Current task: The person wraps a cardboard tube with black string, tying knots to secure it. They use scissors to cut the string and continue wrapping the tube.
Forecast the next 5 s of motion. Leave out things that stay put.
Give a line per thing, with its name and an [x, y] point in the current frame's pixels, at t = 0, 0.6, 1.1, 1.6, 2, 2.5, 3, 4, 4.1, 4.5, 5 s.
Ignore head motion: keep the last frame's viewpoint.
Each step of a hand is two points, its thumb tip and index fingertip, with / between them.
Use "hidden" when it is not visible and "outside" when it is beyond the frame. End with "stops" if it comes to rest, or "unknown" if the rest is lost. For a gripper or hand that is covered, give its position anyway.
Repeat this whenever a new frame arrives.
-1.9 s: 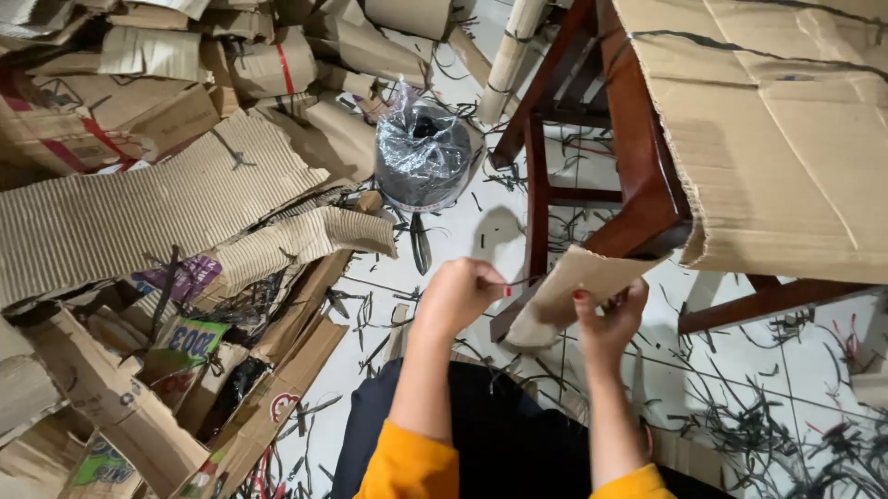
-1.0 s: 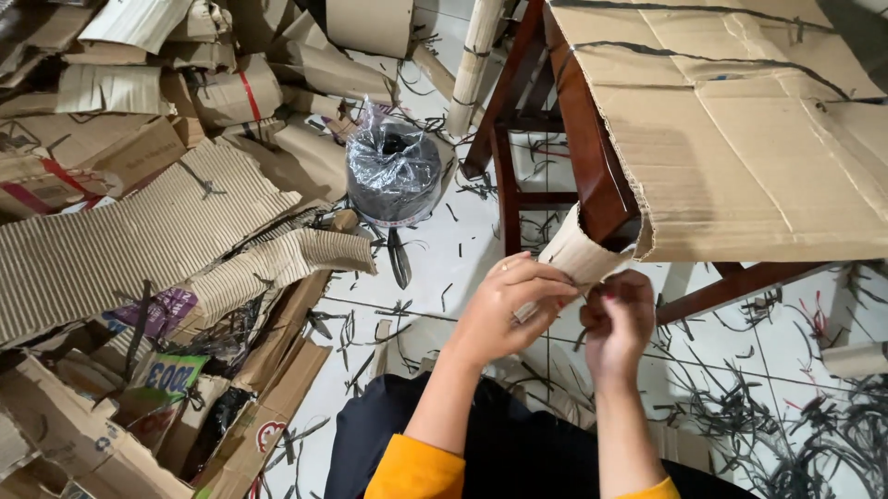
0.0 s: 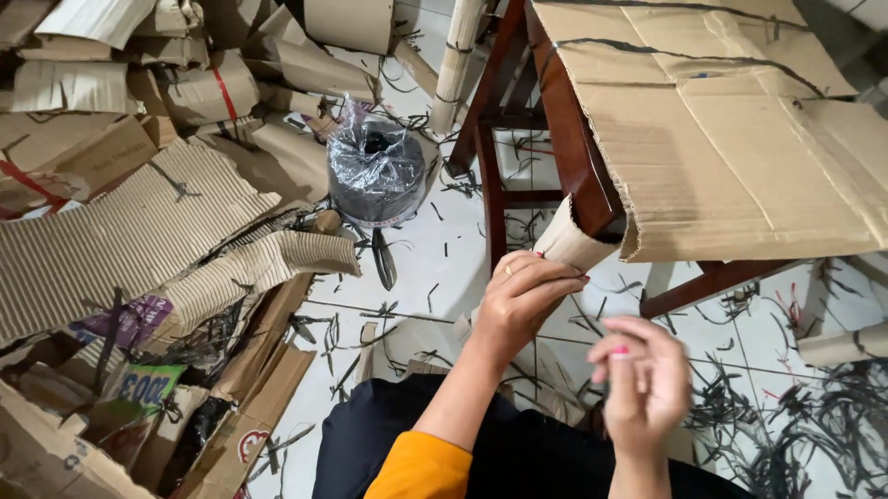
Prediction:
black string piece: [586, 316] [579, 284] [566, 272] [574, 284] [563, 278] [550, 266] [551, 276] [571, 269] [574, 271] [571, 286] [575, 287]
left hand: [573, 285]/[583, 281] [569, 277]/[573, 280] [564, 265]/[562, 273] [555, 271]/[564, 283] [568, 272]/[564, 275] [529, 267]/[520, 271] [555, 279]/[549, 273] [569, 275]/[563, 280] [568, 275]/[563, 289] [573, 271]/[563, 271] [566, 276]/[573, 274]
right hand: [620, 350]/[612, 327] [590, 280]/[579, 295] [592, 285]/[575, 274] [596, 304]/[588, 284] [569, 272]/[570, 285] [566, 283]/[567, 284] [565, 290]/[564, 284] [591, 274]/[589, 267] [589, 274]/[587, 269] [580, 293]/[584, 297] [567, 307]/[564, 303]

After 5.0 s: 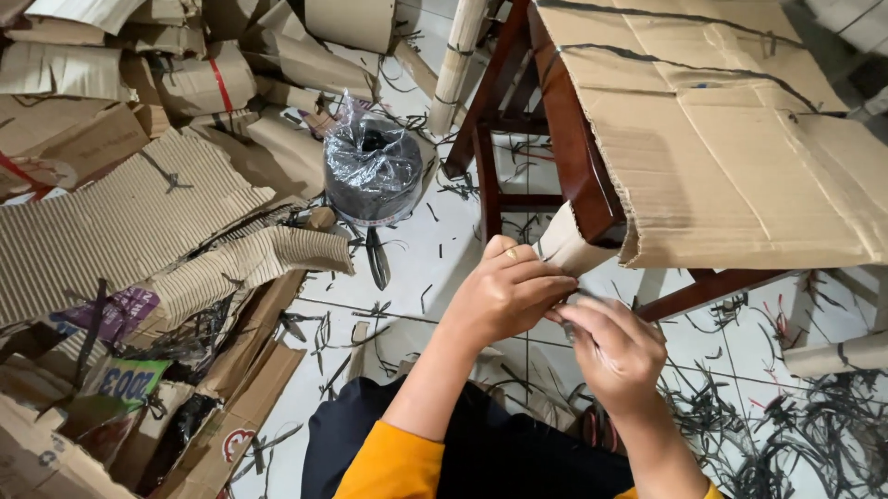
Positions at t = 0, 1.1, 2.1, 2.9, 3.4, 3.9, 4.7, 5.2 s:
black string piece: [574, 294] [559, 269] [546, 279] [554, 281] stops
black string piece: hidden hidden hidden hidden [535, 386] [531, 383] [563, 375] [547, 309]
left hand: [566, 283]/[573, 280] [559, 269]/[545, 271] [544, 279]/[541, 281] [560, 319]/[551, 315] [553, 302]/[545, 304] [568, 344]/[570, 343] [552, 362]/[555, 360] [473, 296]/[472, 302]
right hand: [566, 313]/[564, 309] [570, 279]/[560, 286] [553, 286]/[550, 291] [583, 343]/[584, 341] [565, 385]/[560, 385] [551, 395]/[551, 396] [576, 378]/[570, 363] [615, 321]/[615, 317]

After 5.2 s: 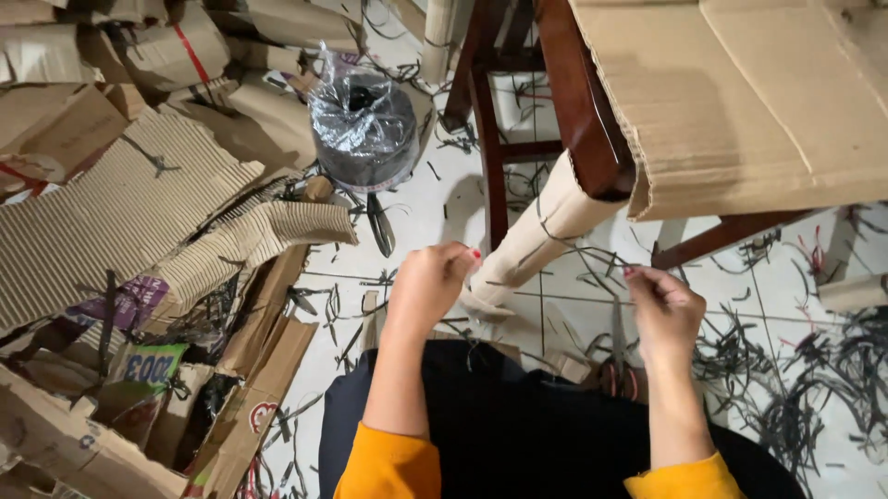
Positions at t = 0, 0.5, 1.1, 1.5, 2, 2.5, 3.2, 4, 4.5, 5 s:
black string piece: [555, 265] [530, 244] [513, 276] [530, 288] [540, 284] [500, 302] [513, 291] [522, 283] [497, 276] [506, 285]
left hand: [474, 258]/[475, 264] [496, 230]/[508, 212] [462, 297]/[473, 309] [509, 294]/[528, 291] [509, 284]/[526, 289] [507, 278]/[524, 288] [510, 289]/[524, 295] [518, 282]/[527, 280] [499, 260]/[495, 262] [506, 296]/[496, 287]
right hand: [629, 272]/[629, 268] [569, 251]/[554, 249] [552, 279]/[545, 279] [530, 309]/[527, 304] [565, 309]/[565, 308] [550, 364]/[546, 359] [525, 374]/[510, 378] [536, 290]/[538, 293] [519, 288]/[509, 281] [517, 296]/[512, 293]

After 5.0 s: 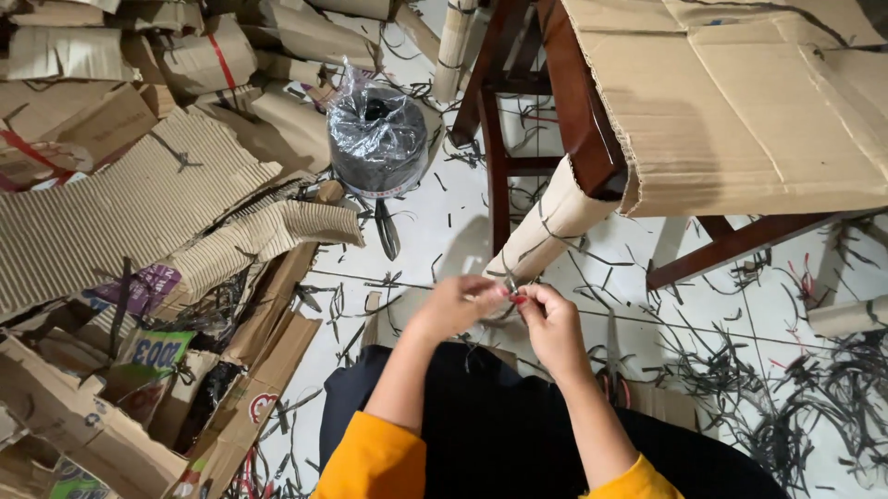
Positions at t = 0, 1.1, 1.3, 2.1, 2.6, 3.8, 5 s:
left hand: [509, 296]/[500, 290] [496, 281]/[506, 282] [475, 261]/[486, 261] [527, 306]/[534, 285] [507, 279]/[516, 289] [504, 280]/[493, 274] [476, 289]/[478, 281]
right hand: [519, 300]/[514, 297] [539, 303]/[539, 320] [549, 297]/[550, 306] [517, 314]/[525, 320] [519, 289]/[525, 273] [518, 280]/[515, 282] [526, 305]/[528, 304]

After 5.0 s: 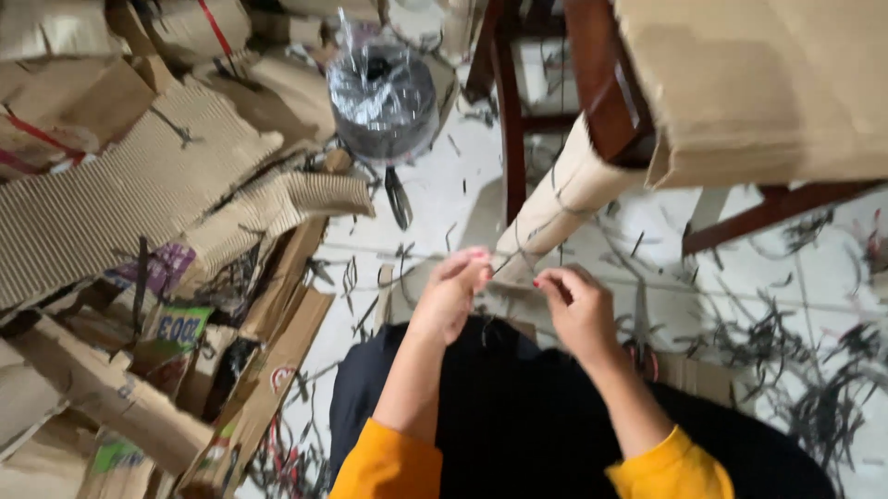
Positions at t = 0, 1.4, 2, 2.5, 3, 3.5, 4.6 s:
black string piece: hidden [555, 325] [554, 289] [564, 273] [507, 256] [525, 268] [486, 280]
left hand: [483, 261]/[486, 252] [532, 316]/[542, 322] [440, 321]/[423, 305] [456, 293]/[441, 273] [467, 256]/[460, 239] [472, 261]/[473, 240] [429, 270]/[425, 269]
right hand: [536, 278]/[539, 277] [576, 338]/[569, 336] [646, 287]/[647, 281] [663, 285]/[665, 275] [587, 239]/[579, 257] [590, 244]/[579, 259] [528, 276]/[523, 266]

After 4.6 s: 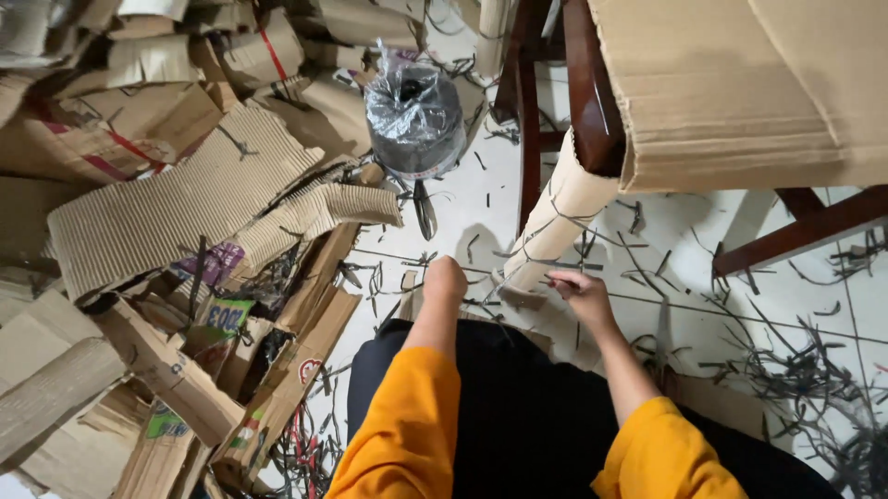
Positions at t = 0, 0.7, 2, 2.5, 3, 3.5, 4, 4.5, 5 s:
black string piece: [511, 287] [519, 297] [544, 306] [536, 322] [539, 310] [518, 306] [516, 313] [516, 306] [509, 314]
left hand: [456, 276]/[453, 275] [512, 302]/[511, 298] [541, 307]/[553, 302] [525, 312]/[532, 319] [531, 313]/[536, 306] [510, 309]/[517, 300] [515, 311]/[514, 300] [511, 316]/[511, 296] [504, 324]/[497, 302]
right hand: [552, 285]/[547, 274] [534, 308]/[553, 311] [545, 305]/[546, 298] [542, 335]/[542, 336] [533, 315]/[542, 309] [523, 307]/[521, 303] [526, 318]/[521, 317] [523, 306]/[517, 304] [520, 317]/[515, 311]

